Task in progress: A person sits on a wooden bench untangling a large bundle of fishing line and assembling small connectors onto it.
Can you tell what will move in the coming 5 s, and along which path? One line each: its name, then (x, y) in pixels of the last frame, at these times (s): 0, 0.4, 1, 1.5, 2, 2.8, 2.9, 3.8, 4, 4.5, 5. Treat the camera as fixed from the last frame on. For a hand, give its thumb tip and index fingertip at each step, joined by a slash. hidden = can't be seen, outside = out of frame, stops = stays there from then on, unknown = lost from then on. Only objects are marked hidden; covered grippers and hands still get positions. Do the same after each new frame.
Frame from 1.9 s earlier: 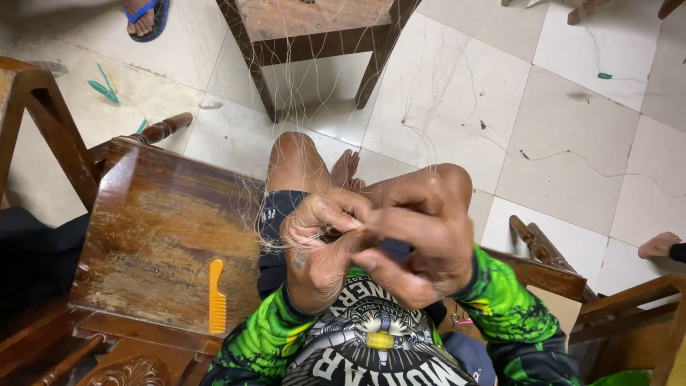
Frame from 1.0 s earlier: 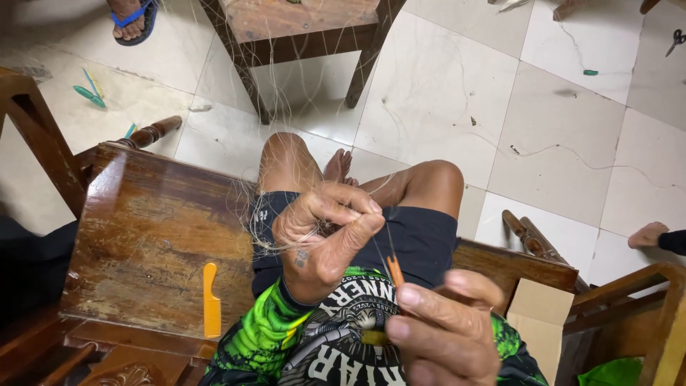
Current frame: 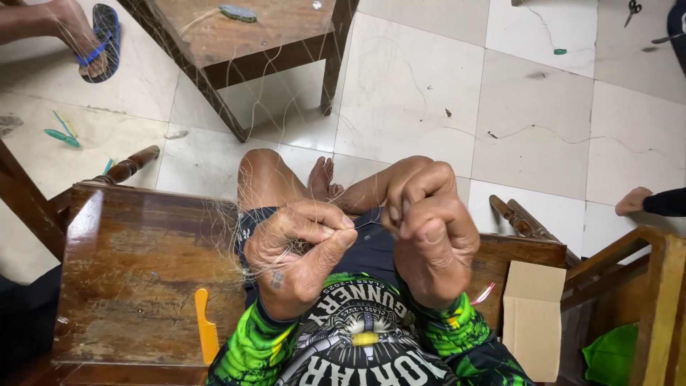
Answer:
clear fishing line net: (255, 220) (264, 212) (280, 208) (261, 211) (235, 218) (223, 215) (222, 216) (224, 217) (230, 214) stops
orange netting needle: (433, 257) (434, 250) (437, 240) (492, 302) hidden hidden hidden hidden (393, 246) (385, 276) (390, 304)
left hand: (351, 228)/(328, 246) (363, 227)/(338, 239) (379, 229)/(353, 238) (358, 226)/(333, 234) (334, 246)/(304, 248) (315, 244)/(279, 242) (316, 244)/(278, 241) (324, 247)/(289, 245) (325, 248)/(292, 248) (318, 244)/(286, 245) (317, 243)/(281, 244)
right hand: (429, 222)/(406, 235) (440, 229)/(414, 241) (547, 316)/(465, 264) outside/(591, 377) (382, 275)/(371, 266) (413, 318)/(398, 318) (417, 319)/(403, 318) (425, 264)/(401, 246) (356, 258)/(359, 194) (342, 271)/(340, 274) (356, 300)/(350, 308)

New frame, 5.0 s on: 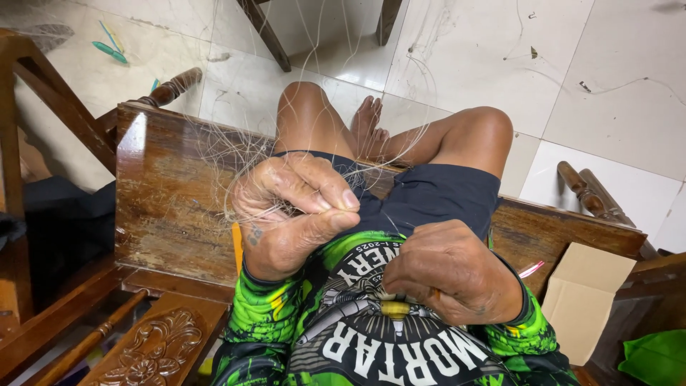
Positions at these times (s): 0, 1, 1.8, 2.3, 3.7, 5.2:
clear fishing line net: (255, 166) (248, 173) (263, 173) (269, 169) (263, 164) (269, 167)
orange netting needle: (435, 292) (463, 277) (439, 281) (430, 284) (414, 263) (400, 271)
left hand: (359, 216)/(317, 212) (330, 217)/(307, 208) (340, 197)/(328, 190) (353, 193)/(367, 165) (341, 188)/(347, 194) (356, 201)/(360, 201)
right hand: (395, 282)/(387, 286) (424, 268)/(420, 271) (404, 272)/(402, 276) (394, 276)/(392, 280) (381, 250)/(382, 254) (370, 261)/(373, 266)

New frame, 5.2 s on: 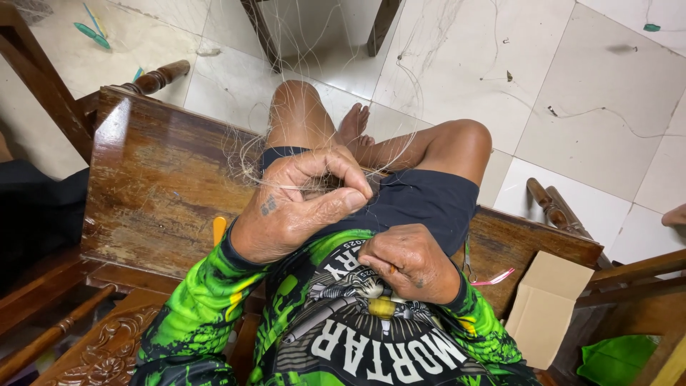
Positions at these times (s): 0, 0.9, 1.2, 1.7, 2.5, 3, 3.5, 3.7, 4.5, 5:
clear fishing line net: (279, 155) (265, 143) (263, 143) (273, 138) (285, 159) (287, 162) (295, 167) (298, 167) stops
orange netting needle: (392, 268) hidden hidden hidden (424, 171) (420, 182) (408, 207) (392, 226) (402, 248) (416, 227)
left hand: (361, 194)/(365, 195) (330, 157)/(339, 158) (332, 155)/(335, 156) (348, 154)/(351, 156) (373, 204)/(377, 206) (388, 209)/(392, 207) (398, 215)/(399, 212) (399, 213)/(404, 211) (412, 214)/(408, 219) (415, 206)/(413, 205)
right hand: (365, 257)/(366, 264) (497, 220)/(484, 205) (486, 225)/(473, 224) (496, 316)/(457, 291) (470, 139)/(457, 158) (435, 180)/(430, 185) (417, 209)/(431, 198) (396, 224)/(405, 210) (386, 240)/(391, 229) (393, 271)/(424, 290)

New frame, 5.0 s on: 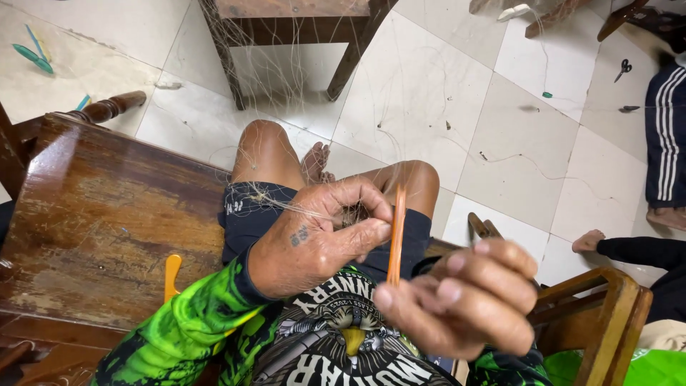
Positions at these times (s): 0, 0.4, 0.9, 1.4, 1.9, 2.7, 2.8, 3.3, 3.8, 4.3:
clear fishing line net: (287, 188) (282, 186) (282, 175) (277, 172) (274, 170) (270, 171) (268, 170) (266, 173) (256, 184) (252, 193)
orange netting needle: (397, 238) (439, 292) (440, 270) (441, 250) hidden hidden hidden hidden hidden hidden
left hand: (390, 224)/(388, 224) (382, 219)/(381, 221) (372, 216)/(368, 218) (359, 221)/(359, 224) (355, 213)/(355, 217) (342, 205)/(346, 208) (338, 204)/(343, 204) (330, 208)/(328, 210) (310, 217)/(318, 217) (311, 230)/(310, 220)
right hand: (377, 280)/(408, 291) (471, 316)/(458, 349) (618, 356)/(572, 341) (443, 249)/(441, 242) (407, 288)/(395, 287) (376, 300)/(353, 291) (368, 305)/(348, 296) (363, 307)/(347, 296) (383, 305)/(367, 298) (373, 314)/(353, 307)

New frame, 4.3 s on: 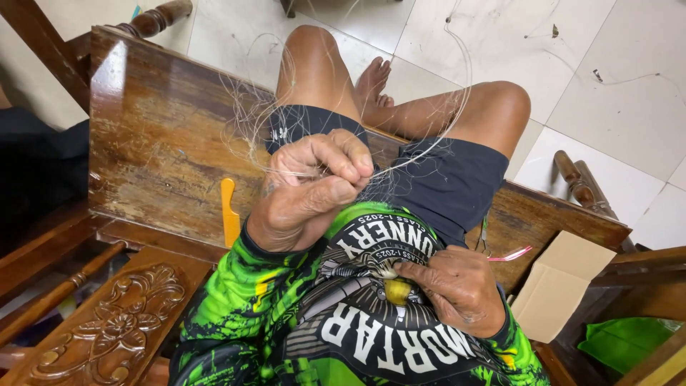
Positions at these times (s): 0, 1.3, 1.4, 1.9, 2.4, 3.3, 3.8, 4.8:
clear fishing line net: (279, 139) (295, 143) (292, 142) (281, 147) (281, 138) (294, 132) (275, 135) (267, 139)
left hand: (352, 190)/(350, 177) (360, 201)/(364, 198) (357, 200)/(360, 197) (380, 206)/(367, 203) (368, 197)/(352, 196) (382, 177)/(382, 173) (360, 160)/(365, 157) (368, 182)/(370, 184)
right hand: (420, 276)/(399, 265) (416, 275)/(385, 268) (414, 280)/(387, 267) (417, 290)/(390, 272) (416, 288)/(388, 273) (404, 291)/(381, 281) (427, 281)/(410, 251) (527, 160)/(557, 147)

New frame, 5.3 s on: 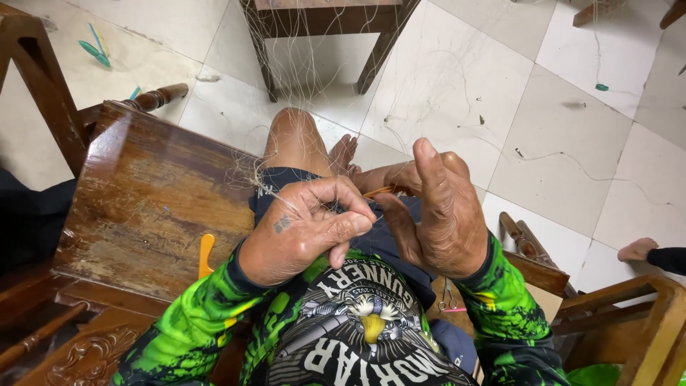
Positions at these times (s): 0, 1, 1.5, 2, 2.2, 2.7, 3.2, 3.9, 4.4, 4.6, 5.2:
clear fishing line net: (284, 180) (285, 177) (289, 170) (310, 171) (317, 166) (294, 165) (293, 162) (282, 165) (294, 167) (281, 168) (263, 169)
orange netting needle: (383, 192) (383, 208) (397, 191) (414, 251) (453, 283) hidden hidden hidden hidden hidden hidden
left hand: (368, 221)/(368, 224) (374, 226)/(366, 225) (374, 219)/(373, 220) (399, 223)/(389, 224) (400, 217)/(397, 221) (381, 207)/(379, 210) (359, 202)/(356, 205) (349, 199)/(354, 191) (314, 189)/(316, 191) (295, 194)/(298, 198) (322, 219)/(324, 225)
right hand: (383, 191)/(421, 153) (374, 206)/(387, 195) (356, 245)/(365, 218) (428, 288)/(423, 302) (518, 353)/(489, 348) (492, 247)/(475, 249) (437, 291)/(435, 285) (457, 329)/(450, 335) (446, 303)/(424, 286) (470, 275)/(447, 251) (425, 210)/(407, 185)

